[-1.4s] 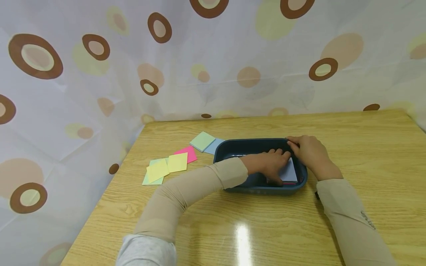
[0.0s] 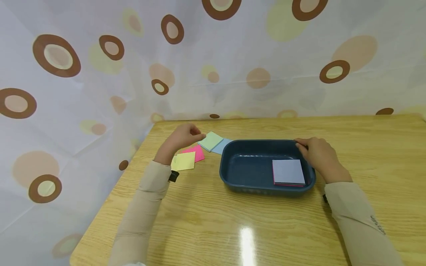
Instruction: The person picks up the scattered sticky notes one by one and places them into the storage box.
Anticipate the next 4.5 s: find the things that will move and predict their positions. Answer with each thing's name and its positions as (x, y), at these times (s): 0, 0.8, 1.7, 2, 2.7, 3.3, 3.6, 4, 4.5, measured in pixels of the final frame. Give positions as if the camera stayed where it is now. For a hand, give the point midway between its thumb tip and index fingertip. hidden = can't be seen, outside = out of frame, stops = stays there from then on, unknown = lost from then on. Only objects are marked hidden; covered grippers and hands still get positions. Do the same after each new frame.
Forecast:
yellow sticky note pad: (167, 168) (167, 168) (169, 165) (169, 164) (186, 139) (246, 146) (257, 155) (257, 164) (259, 172)
left hand: (208, 137) (175, 159) (179, 163) (177, 159) (193, 145) (249, 147) (260, 158) (263, 165) (263, 174)

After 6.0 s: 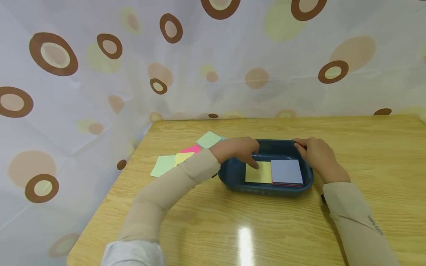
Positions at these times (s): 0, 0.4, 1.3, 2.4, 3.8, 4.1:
light green sticky note pad: (166, 163) (166, 163) (166, 163) (166, 162) (177, 144) (206, 131)
left hand: (260, 160) (231, 141) (175, 156) (172, 165) (183, 147) (210, 134)

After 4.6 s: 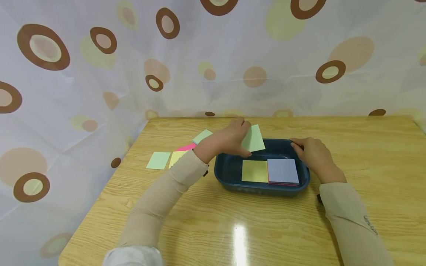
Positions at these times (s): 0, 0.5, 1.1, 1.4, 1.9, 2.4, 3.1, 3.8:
light green sticky note pad: (252, 139) (257, 155) (253, 168) stops
left hand: (254, 140) (262, 153) (260, 169) (262, 170) (261, 171) (258, 171) (241, 139) (206, 132)

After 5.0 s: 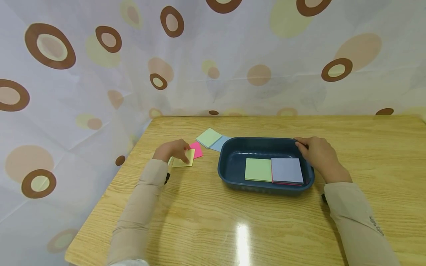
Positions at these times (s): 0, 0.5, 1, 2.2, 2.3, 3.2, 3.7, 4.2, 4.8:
yellow sticky note pad: (184, 158) (185, 157) (191, 154) (231, 132) (239, 134) (257, 162) (258, 170) stops
left hand: (195, 155) (195, 157) (200, 153) (237, 132) (245, 133) (267, 164) (268, 172) stops

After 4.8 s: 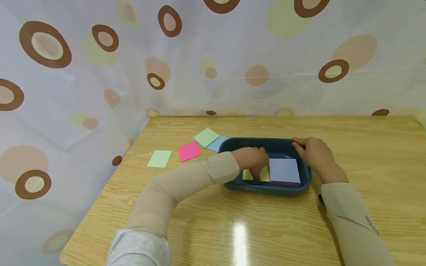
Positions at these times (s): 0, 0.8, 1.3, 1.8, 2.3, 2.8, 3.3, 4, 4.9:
light green sticky note pad: (207, 139) (207, 139) (207, 139) (207, 136) (208, 136) (207, 135) (208, 132) (238, 126) (253, 162)
left hand: (264, 172) (244, 134) (218, 125) (214, 137) (214, 137) (212, 133) (214, 131) (242, 126) (260, 162)

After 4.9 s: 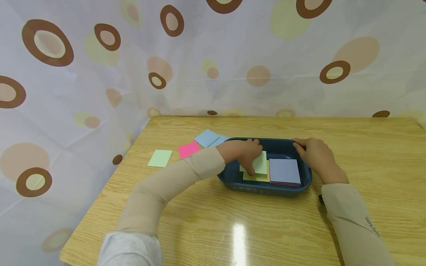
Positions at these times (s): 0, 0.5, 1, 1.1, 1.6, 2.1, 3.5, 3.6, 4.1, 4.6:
left hand: (261, 162) (263, 169) (263, 171) (263, 171) (262, 171) (256, 169) (198, 135) (197, 137) (198, 148) (199, 149)

